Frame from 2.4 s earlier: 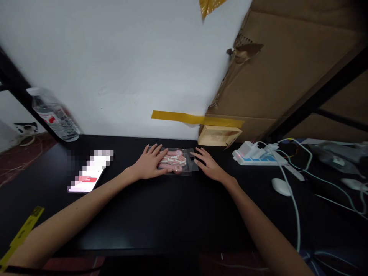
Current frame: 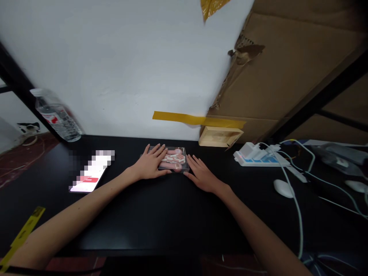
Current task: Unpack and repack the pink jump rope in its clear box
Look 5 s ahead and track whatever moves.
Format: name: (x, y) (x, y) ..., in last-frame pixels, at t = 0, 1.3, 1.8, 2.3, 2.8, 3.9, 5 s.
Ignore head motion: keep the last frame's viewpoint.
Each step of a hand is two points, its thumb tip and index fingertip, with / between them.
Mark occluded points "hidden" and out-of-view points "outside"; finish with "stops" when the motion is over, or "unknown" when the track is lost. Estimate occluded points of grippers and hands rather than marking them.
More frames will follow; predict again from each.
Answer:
left hand: (171, 172)/(170, 150) (163, 169)/(164, 153) (163, 164)/(165, 153) (163, 166)/(165, 153) (162, 168)/(165, 153) unknown
right hand: (183, 173)/(183, 156) (192, 166)/(187, 155) (191, 168)/(188, 156) (191, 168)/(189, 155) (191, 168)/(188, 156) (191, 168)/(188, 157) (190, 165)/(189, 155)

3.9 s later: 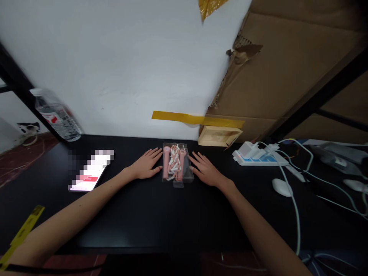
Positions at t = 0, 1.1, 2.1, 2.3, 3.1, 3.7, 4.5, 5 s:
clear plastic box: (175, 163) (169, 164) (162, 161) (162, 161) (161, 162) (162, 162) (162, 162) (165, 165)
pink jump rope: (174, 163) (169, 162) (165, 162) (165, 162) (165, 163) (166, 162) (165, 163) (169, 165)
right hand: (190, 167)/(187, 156) (189, 164)/(188, 154) (183, 177)/(182, 160) (182, 180)/(181, 160) (183, 178)/(183, 158) (184, 177)/(182, 158) (186, 176)/(185, 154) (187, 169)/(182, 164)

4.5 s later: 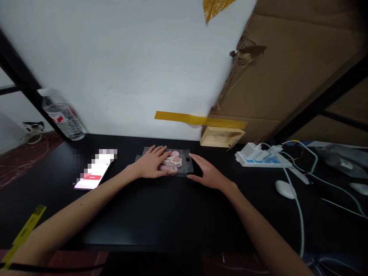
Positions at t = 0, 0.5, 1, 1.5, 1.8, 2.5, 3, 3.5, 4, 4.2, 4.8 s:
clear plastic box: (165, 162) (167, 165) (167, 165) (167, 165) (168, 165) (165, 162) (165, 162) (165, 162) (167, 158) (168, 156) (166, 146)
pink jump rope: (168, 163) (171, 165) (172, 165) (173, 165) (175, 165) (182, 163) (181, 164) (180, 162) (190, 161) (189, 159) (200, 157)
left hand: (170, 172)/(172, 153) (174, 177)/(175, 155) (174, 177)/(176, 155) (175, 178)/(176, 155) (175, 178)/(177, 155) (172, 174)/(173, 153) (172, 174)/(172, 153) (171, 176)/(173, 153) (167, 171)/(166, 149) (166, 168)/(166, 151) (155, 151)/(157, 147)
right hand: (188, 176)/(188, 155) (189, 169)/(184, 164) (187, 168)/(182, 165) (186, 168)/(183, 164) (189, 169)/(186, 166) (194, 174)/(192, 152) (192, 173)/(189, 157) (192, 171)/(187, 156) (197, 171)/(194, 154) (193, 170)/(191, 153) (202, 167)/(201, 151)

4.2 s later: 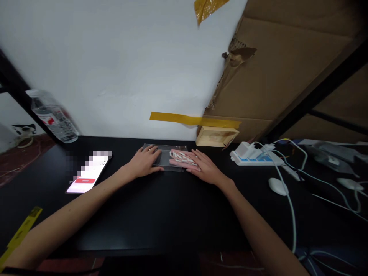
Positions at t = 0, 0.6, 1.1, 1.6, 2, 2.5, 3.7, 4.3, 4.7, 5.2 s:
clear plastic box: (163, 157) (161, 147) (159, 144) (165, 143) stops
pink jump rope: (185, 159) (196, 157) (191, 165) (174, 166) (176, 166) (176, 168) stops
left hand: (162, 169)/(161, 152) (151, 152)/(153, 148) (149, 150)/(152, 144) (164, 160)/(169, 154) (166, 171)/(172, 160) (170, 178)/(174, 161) (169, 178)/(172, 159) (171, 182)/(171, 161) stops
right hand: (189, 170)/(187, 153) (198, 167)/(197, 151) (199, 175)/(192, 158) (177, 176)/(176, 158) (182, 169)/(181, 155) (181, 173)/(181, 154) (176, 182)/(181, 155) (179, 181)/(180, 154) (177, 184)/(177, 157) (177, 183)/(178, 156)

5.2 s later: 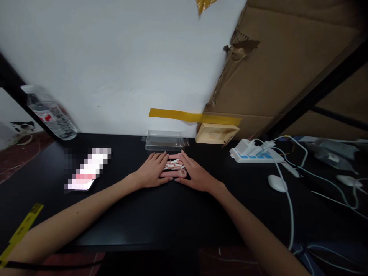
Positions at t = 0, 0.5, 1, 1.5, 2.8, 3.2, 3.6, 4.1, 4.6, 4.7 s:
pink jump rope: (173, 166) (173, 162) (165, 151) (170, 161) stops
left hand: (171, 177)/(170, 156) (170, 172)/(169, 151) (171, 159)/(175, 156) (174, 167)/(184, 171) (170, 163)/(187, 172) (170, 163)/(189, 172) (170, 161)/(188, 168) (168, 161)/(187, 167) stops
right hand: (176, 180)/(177, 153) (181, 176)/(178, 152) (193, 154)/(186, 142) (176, 132)/(159, 138) unknown

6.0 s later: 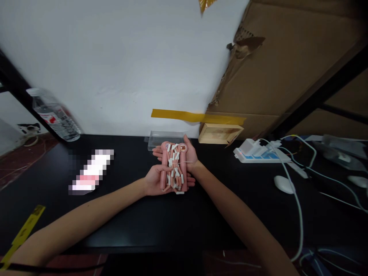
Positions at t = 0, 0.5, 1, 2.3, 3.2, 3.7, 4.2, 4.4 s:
pink jump rope: (174, 166) (173, 166) (169, 156) (176, 166) (178, 165) (175, 164) (175, 164) (179, 164)
left hand: (171, 170)/(190, 174) (172, 166)/(190, 174) (175, 166)/(177, 164) (174, 178)/(172, 157) (175, 174)/(177, 159) (171, 169)/(173, 152) (166, 157)/(165, 146) (161, 152)/(159, 145)

